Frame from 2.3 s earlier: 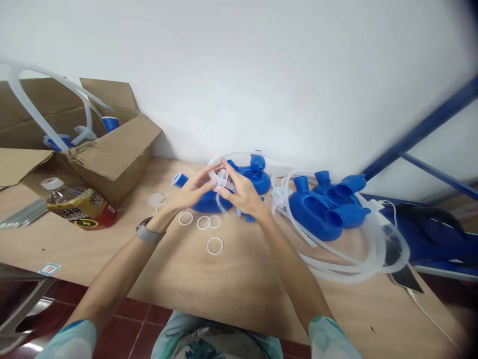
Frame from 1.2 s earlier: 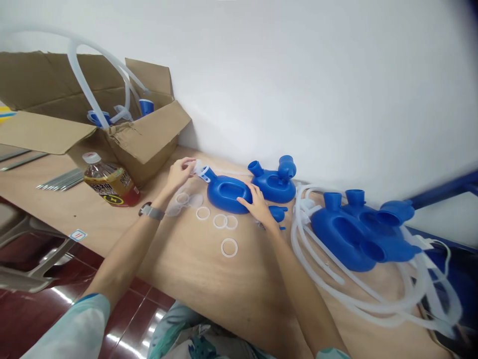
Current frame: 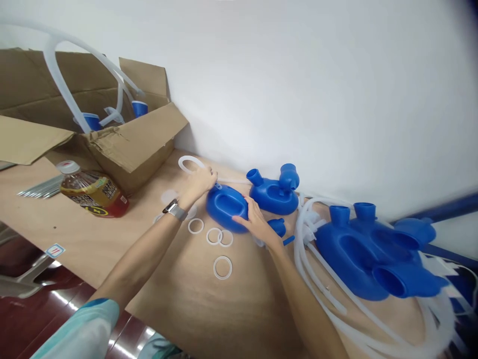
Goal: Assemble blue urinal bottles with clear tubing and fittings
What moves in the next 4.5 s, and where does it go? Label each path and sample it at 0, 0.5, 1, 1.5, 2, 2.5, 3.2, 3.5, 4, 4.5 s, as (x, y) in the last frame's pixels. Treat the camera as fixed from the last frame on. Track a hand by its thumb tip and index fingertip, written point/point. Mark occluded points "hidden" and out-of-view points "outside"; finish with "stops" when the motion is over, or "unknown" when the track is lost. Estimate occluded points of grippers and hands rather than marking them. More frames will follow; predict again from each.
blue urinal bottle: (227, 207) (227, 206) (227, 206) (228, 208) (228, 209) (228, 209) (229, 209) (230, 207) (233, 205) (240, 208)
clear tube with cap fitting: (232, 182) (234, 180) (234, 181) (193, 166) (192, 166) (192, 164) (191, 165) (190, 166) (194, 162) (203, 157)
blue receiver cup with handle: (276, 228) (276, 228) (276, 228) (276, 228) (276, 228) (276, 228) (276, 228) (276, 228) (276, 228) (273, 256)
left hand: (215, 171)/(214, 176) (213, 170)/(219, 171) (219, 174)/(220, 169) (218, 179)/(218, 165) (221, 181)/(218, 167) (219, 179)/(218, 166) (215, 184)/(213, 170) (214, 182)/(213, 170) (215, 188)/(214, 171) (170, 227)/(171, 214)
right hand: (234, 215)/(241, 194) (234, 215)/(240, 194) (233, 215)/(240, 194) (220, 185)/(224, 185) (219, 183)/(222, 185) (219, 184)/(221, 185) (218, 197)/(219, 183) (218, 197)/(218, 182) (222, 195)/(227, 183) (254, 215)/(256, 199)

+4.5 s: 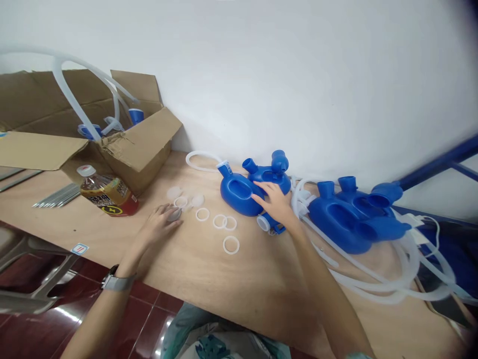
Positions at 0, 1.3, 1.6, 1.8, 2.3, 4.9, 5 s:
blue urinal bottle: (240, 192) (246, 193) (246, 193) (246, 193) (246, 193) hidden (201, 224)
clear tube with cap fitting: (201, 154) (201, 154) (201, 154) (201, 154) (200, 148) (378, 201) (375, 201)
translucent round lid with strap: (174, 214) hidden hidden hidden hidden (173, 251) (173, 251)
left hand: (180, 218)/(179, 208) (200, 203)/(200, 203) (228, 169)/(230, 168) (245, 163)/(245, 160) (246, 171)/(241, 168) unknown
right hand: (253, 196)/(253, 183) (264, 241)/(272, 219) (263, 240)/(270, 218) (262, 245)/(268, 219) (264, 241)/(269, 219) (360, 218)/(344, 208) (350, 212)/(335, 206)

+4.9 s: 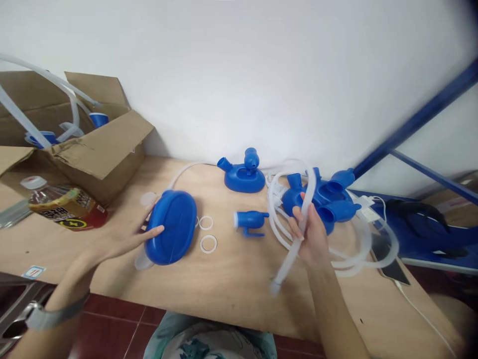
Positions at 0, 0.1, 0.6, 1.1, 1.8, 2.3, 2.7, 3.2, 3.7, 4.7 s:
blue urinal bottle: hidden (172, 227) (189, 172) (197, 182) stops
clear tube with cap fitting: (309, 184) (311, 185) (324, 195) (321, 194) (324, 190) (317, 188) (314, 187) (315, 193) (324, 192) (326, 194)
blue receiver cup with handle: (251, 220) (251, 220) (251, 220) (251, 220) (255, 222) (234, 227) (236, 228) (235, 236) (237, 239) (238, 258)
right hand: (308, 202)/(300, 195) (302, 198)/(293, 194) (289, 207)/(282, 202) (291, 214)/(289, 207) (283, 213)/(283, 210) (280, 212)/(286, 201) (273, 216)/(278, 211) (268, 224)/(275, 223) (264, 226)/(268, 224) (278, 210)/(281, 229)

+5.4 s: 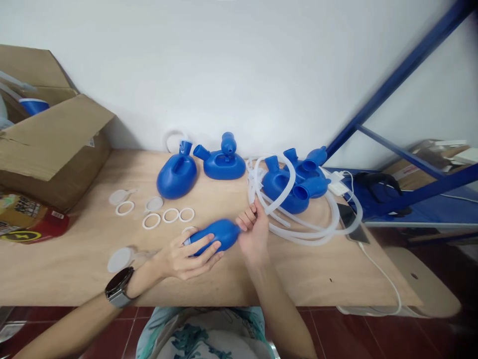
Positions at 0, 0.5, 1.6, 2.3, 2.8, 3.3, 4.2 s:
clear tube with cap fitting: (292, 174) (273, 165) (270, 169) (274, 181) (264, 140) (220, 135) (140, 126)
blue receiver cup with handle: (214, 238) (205, 228) (204, 237) (230, 226) (300, 94) (235, 119) (143, 154)
translucent round lid with strap: (120, 260) (120, 260) (120, 260) (120, 260) (129, 251) (127, 253) hidden
left hand: (210, 252)/(219, 256) (204, 240)/(204, 226) (205, 247)/(207, 234) (168, 252)/(159, 226) (131, 253)/(132, 240) (132, 253)/(132, 239) (180, 182)/(169, 171)
right hand: (254, 195)/(256, 211) (241, 210)/(232, 209) (226, 219)/(224, 220) (249, 218)/(247, 209) (312, 73)/(311, 68) unknown

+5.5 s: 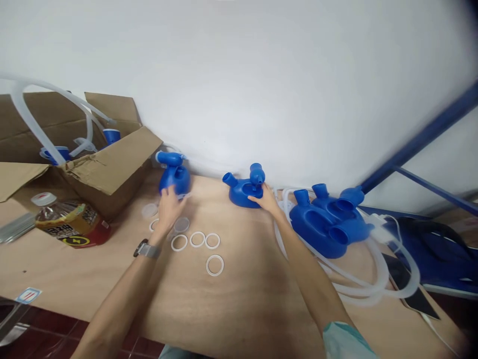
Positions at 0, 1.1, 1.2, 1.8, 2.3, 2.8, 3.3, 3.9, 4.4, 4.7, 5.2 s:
blue urinal bottle: (247, 193) (253, 245) (252, 246) (253, 250) (253, 251) (252, 252) (248, 261) (252, 260) (260, 256) stops
blue receiver cup with handle: (257, 175) (272, 224) (272, 226) (274, 229) (273, 230) (273, 232) (272, 238) (275, 240) (279, 235) (275, 234) (272, 231)
white plastic ring: (197, 239) (197, 240) (197, 240) (225, 232) (229, 235) (230, 238) (228, 242) (225, 245) (228, 236) (225, 242) (225, 240)
white plastic ring: (179, 242) (179, 242) (179, 242) (179, 242) (179, 242) (179, 242) (179, 242) (179, 242) (182, 242) (186, 235) (213, 234)
left hand: (186, 194)/(175, 186) (198, 246)/(204, 236) (199, 249)/(206, 238) (223, 237)/(225, 222) (228, 241)/(232, 225) (224, 248)/(236, 231) (248, 240)/(250, 241) (235, 220)/(240, 228) (190, 248)/(187, 241) (191, 240)/(190, 227) (214, 241)/(215, 226)
right hand: (246, 195)/(256, 180) (260, 257)/(274, 228) (260, 259)/(274, 228) (262, 263)/(276, 228) (262, 266)/(272, 228) (262, 267)/(271, 229) (261, 279)/(267, 237) (261, 277)/(270, 237) (300, 266)/(281, 222) (278, 235)/(273, 211) (273, 231)/(268, 208)

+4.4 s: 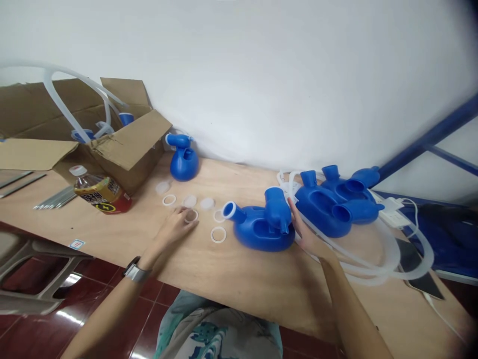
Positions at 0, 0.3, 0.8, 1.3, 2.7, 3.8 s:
blue urinal bottle: (260, 229) (258, 228) (257, 226) (254, 208) (256, 224) (251, 232)
blue receiver cup with handle: (277, 209) (273, 207) (271, 205) (269, 187) (269, 202) (269, 209)
white plastic ring: (229, 209) (225, 212) (226, 211) (229, 184) (222, 212) (219, 232)
white plastic ring: (190, 215) (194, 210) (217, 208) (186, 212) (252, 178) (253, 191)
left hand: (197, 219)/(195, 214) (198, 212)/(197, 202) (217, 212)/(219, 200) (188, 216)/(188, 206) (250, 181)/(254, 175) (260, 195)/(262, 190)
right hand: (295, 235)/(283, 199) (275, 206)/(275, 188) (272, 205)/(269, 185) (273, 184)/(271, 176) (280, 199)/(267, 197) (268, 223)/(270, 194)

